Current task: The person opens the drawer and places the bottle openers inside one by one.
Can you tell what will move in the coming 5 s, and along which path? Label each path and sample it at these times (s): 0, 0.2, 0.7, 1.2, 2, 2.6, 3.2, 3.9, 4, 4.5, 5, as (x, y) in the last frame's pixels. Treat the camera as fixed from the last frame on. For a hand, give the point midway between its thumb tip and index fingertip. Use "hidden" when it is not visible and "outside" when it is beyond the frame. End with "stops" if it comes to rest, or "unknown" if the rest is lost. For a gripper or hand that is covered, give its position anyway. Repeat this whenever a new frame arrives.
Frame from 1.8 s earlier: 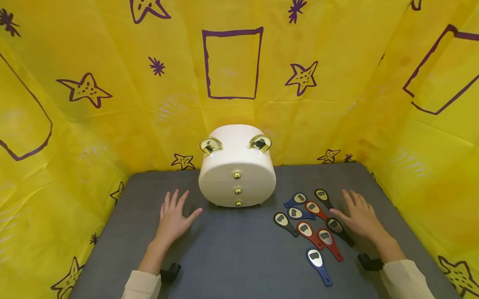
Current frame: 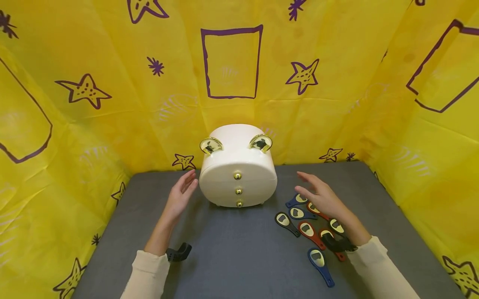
white top drawer with gold knob: (237, 171) (237, 171) (237, 171) (237, 171) (238, 170) (238, 182) (239, 193) stops
left hand: (192, 176) (193, 173) (197, 166) (202, 164) (200, 165) (200, 168) stops
right hand: (296, 181) (289, 179) (271, 178) (244, 182) (231, 180) (233, 201) (233, 217) (241, 221) (246, 222) (285, 200) (311, 180)

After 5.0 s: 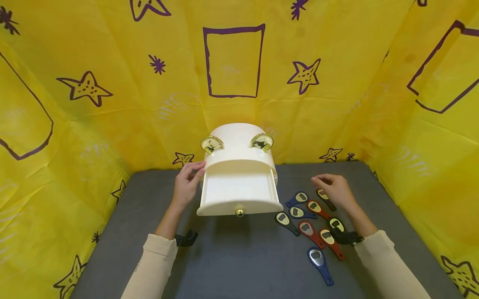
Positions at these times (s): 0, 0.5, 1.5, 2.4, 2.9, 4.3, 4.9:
black bottle opener: (325, 198) (325, 198) (325, 197) (325, 193) (320, 175) (231, 181) (220, 188)
right hand: (312, 180) (323, 191) (328, 206) (328, 198) (322, 178) (233, 184) (223, 183)

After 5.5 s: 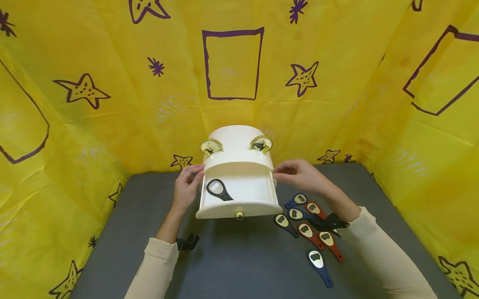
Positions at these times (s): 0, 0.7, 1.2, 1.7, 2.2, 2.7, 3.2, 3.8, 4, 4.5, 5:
red bottle opener: (317, 211) (317, 211) (317, 211) (317, 211) (316, 210) (316, 210) (316, 210) (318, 197) (317, 193) (313, 178) (300, 165)
right hand: (272, 177) (311, 190) (325, 208) (321, 215) (319, 217) (319, 217) (318, 215) (319, 203) (318, 198) (315, 182) (302, 169)

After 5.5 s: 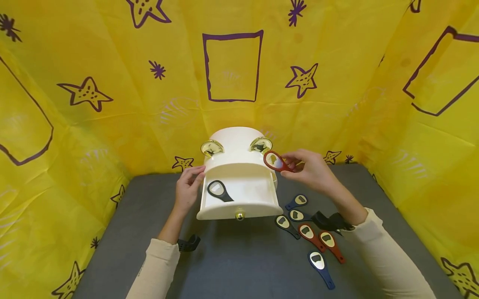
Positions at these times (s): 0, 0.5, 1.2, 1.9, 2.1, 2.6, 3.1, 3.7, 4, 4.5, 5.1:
red bottle opener: (279, 164) (248, 178) (237, 185) stops
right hand: (280, 167) (249, 182) (236, 189) (242, 180) (245, 179) (263, 177) (287, 180) (304, 194) (307, 204) (311, 218) (309, 221)

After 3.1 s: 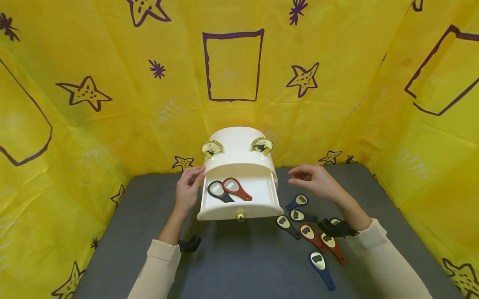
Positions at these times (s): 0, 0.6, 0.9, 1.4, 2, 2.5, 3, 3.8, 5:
blue bottle opener: (302, 217) (302, 217) (302, 217) (302, 217) (302, 216) (302, 216) (301, 216) (301, 209) (294, 174)
right hand: (288, 180) (305, 194) (308, 204) (312, 218) (310, 221) (305, 220) (304, 222) (303, 215) (298, 180)

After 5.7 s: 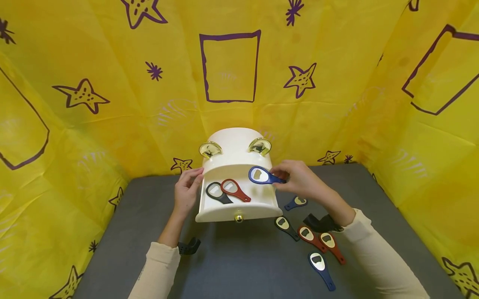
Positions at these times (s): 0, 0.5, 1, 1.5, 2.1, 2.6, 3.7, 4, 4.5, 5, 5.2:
white top drawer with gold knob: (238, 200) (238, 200) (238, 200) (238, 200) (238, 200) (238, 200) (237, 196) (237, 188) (237, 175) stops
blue bottle opener: (266, 176) (252, 179) (252, 181) (253, 182) (253, 179) (253, 179) (253, 179) (253, 179) hidden hidden hidden
right hand: (270, 182) (256, 184) (254, 184) (254, 185) (261, 191) (255, 221) (233, 219) (233, 207) (233, 187) (237, 195) (237, 200)

